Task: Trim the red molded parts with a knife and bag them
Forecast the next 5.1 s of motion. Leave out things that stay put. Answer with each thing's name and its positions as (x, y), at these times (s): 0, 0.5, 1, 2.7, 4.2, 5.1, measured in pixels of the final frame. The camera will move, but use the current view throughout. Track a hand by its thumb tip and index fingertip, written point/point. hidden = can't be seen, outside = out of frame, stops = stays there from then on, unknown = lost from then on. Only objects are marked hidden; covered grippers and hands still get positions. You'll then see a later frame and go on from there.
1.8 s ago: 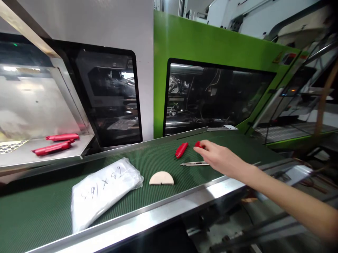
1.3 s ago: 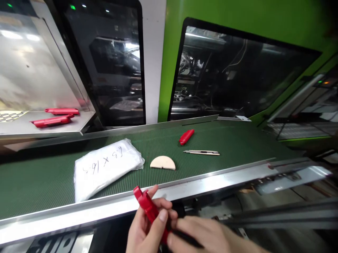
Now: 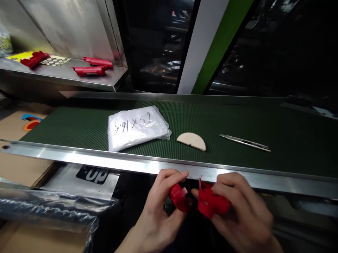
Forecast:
red molded plastic shell: (180, 197) (184, 209) (191, 239) (166, 200) outside outside
red molded plastic shell: (212, 201) (207, 199) (211, 224) (238, 123) stops
cream-handled trimming knife: (246, 143) (246, 143) (246, 143) (246, 143) outside (192, 225)
left hand: (185, 202)/(188, 177) (185, 214)/(191, 186) (190, 236)/(202, 210) (166, 194)/(159, 170) outside/(157, 246) outside
right hand: (208, 196)/(212, 194) (200, 197)/(202, 204) (214, 219)/(204, 220) unknown

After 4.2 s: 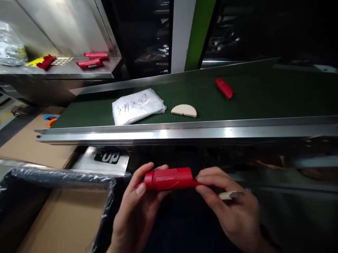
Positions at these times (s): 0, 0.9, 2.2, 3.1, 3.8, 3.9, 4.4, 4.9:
red molded plastic shell: (170, 179) (159, 207) (147, 225) (141, 208) (139, 208) (141, 222) (144, 224) (145, 226)
cream-handled trimming knife: (230, 195) (177, 153) (178, 181) (182, 207) (183, 197) (192, 182) (186, 182) (189, 182)
left hand: (144, 180)/(151, 166) (163, 192)/(162, 177) (145, 195)/(155, 196) (137, 180)/(144, 179) (145, 181)/(146, 177) (156, 195)/(152, 190) (162, 205)/(156, 204) (160, 206)/(162, 206)
right hand: (201, 190)/(198, 186) (168, 163)/(163, 152) (174, 192)/(158, 183) (180, 224)/(157, 219) (190, 207)/(168, 202) (190, 195)/(169, 187) (184, 194)/(163, 188) (189, 195)/(169, 188)

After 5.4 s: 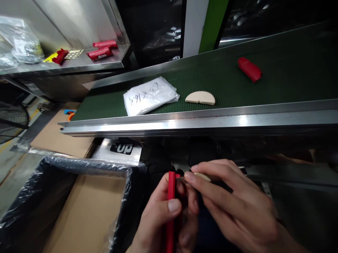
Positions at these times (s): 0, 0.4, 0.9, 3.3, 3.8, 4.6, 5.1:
red molded plastic shell: (171, 214) (171, 219) (174, 223) (178, 166) (177, 194) (175, 194) (170, 186)
cream-handled trimming knife: (207, 177) (208, 179) (208, 178) (220, 141) (212, 157) (209, 162) (205, 175)
left hand: (178, 199)/(183, 195) (173, 199)/(183, 199) (174, 198)/(187, 203) (177, 153)/(181, 154) (170, 167)/(181, 169) (168, 166)/(179, 168) (164, 158)/(174, 159)
right hand: (208, 185)/(187, 177) (214, 190)/(193, 183) (212, 191)/(192, 185) (221, 147)/(207, 139) (207, 166)/(185, 157) (206, 171)/(184, 163) (200, 186)/(178, 180)

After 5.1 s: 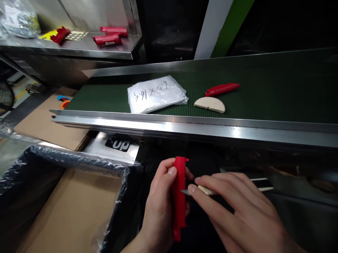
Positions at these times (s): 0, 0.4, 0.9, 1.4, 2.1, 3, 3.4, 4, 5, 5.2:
red molded plastic shell: (180, 197) (176, 185) (176, 181) (192, 190) (188, 202) (199, 214) (201, 217) (208, 229) outside (205, 240)
cream-handled trimming knife: (222, 190) (219, 202) (220, 190) (221, 173) (232, 171) (240, 182) (239, 183) (242, 181) (287, 173) (265, 179)
left hand: (175, 165)/(184, 167) (172, 156)/(180, 157) (181, 158)/(181, 154) (214, 188)/(197, 180) (208, 186)/(192, 174) (211, 196)/(211, 186) (214, 198)/(215, 188) (204, 199)/(229, 201) (221, 240)/(252, 247) (202, 207)/(234, 214)
right hand: (214, 202)/(191, 193) (209, 213)/(186, 206) (228, 198)/(211, 190) (202, 174)/(202, 175) (226, 181)/(212, 161) (238, 192)/(224, 173) (236, 191)/(222, 174) (243, 192)/(230, 176) (271, 184)/(275, 170) (262, 188)/(262, 171)

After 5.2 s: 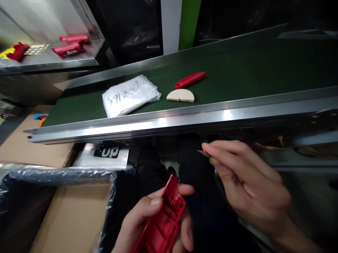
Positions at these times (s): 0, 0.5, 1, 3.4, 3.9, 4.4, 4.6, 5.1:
red molded plastic shell: (163, 221) (147, 193) (133, 183) (106, 174) (113, 175) (129, 177) (137, 179) (129, 205)
cream-handled trimming knife: (219, 156) (198, 188) (183, 204) (225, 94) stops
small clear plastic bag: hidden hidden hidden hidden hidden (155, 152) (155, 154) (156, 172)
left hand: (164, 193)/(190, 192) (141, 165)/(158, 157) (123, 158)/(136, 148) (105, 159)/(113, 151) (110, 163)/(117, 156) unknown
right hand: (217, 164)/(206, 149) (192, 194)/(172, 189) (164, 215)/(141, 216) unknown

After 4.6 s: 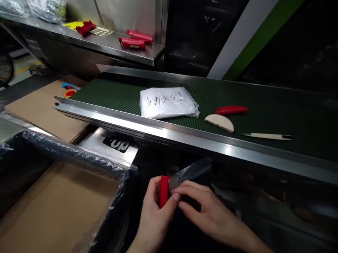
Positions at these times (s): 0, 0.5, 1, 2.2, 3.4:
red molded plastic shell: (164, 192) (157, 221) (167, 199) (204, 181) (180, 185)
small clear plastic bag: (190, 173) (187, 192) (193, 187) (183, 192) (171, 179)
left hand: (179, 191)/(169, 185) (173, 201)/(165, 193) (181, 198)/(168, 184) (169, 183)/(166, 175) (173, 195)/(178, 195)
right hand: (181, 203)/(172, 200) (211, 178)/(197, 179) (197, 192)/(195, 195) (223, 201)/(222, 193) (200, 205)/(194, 199)

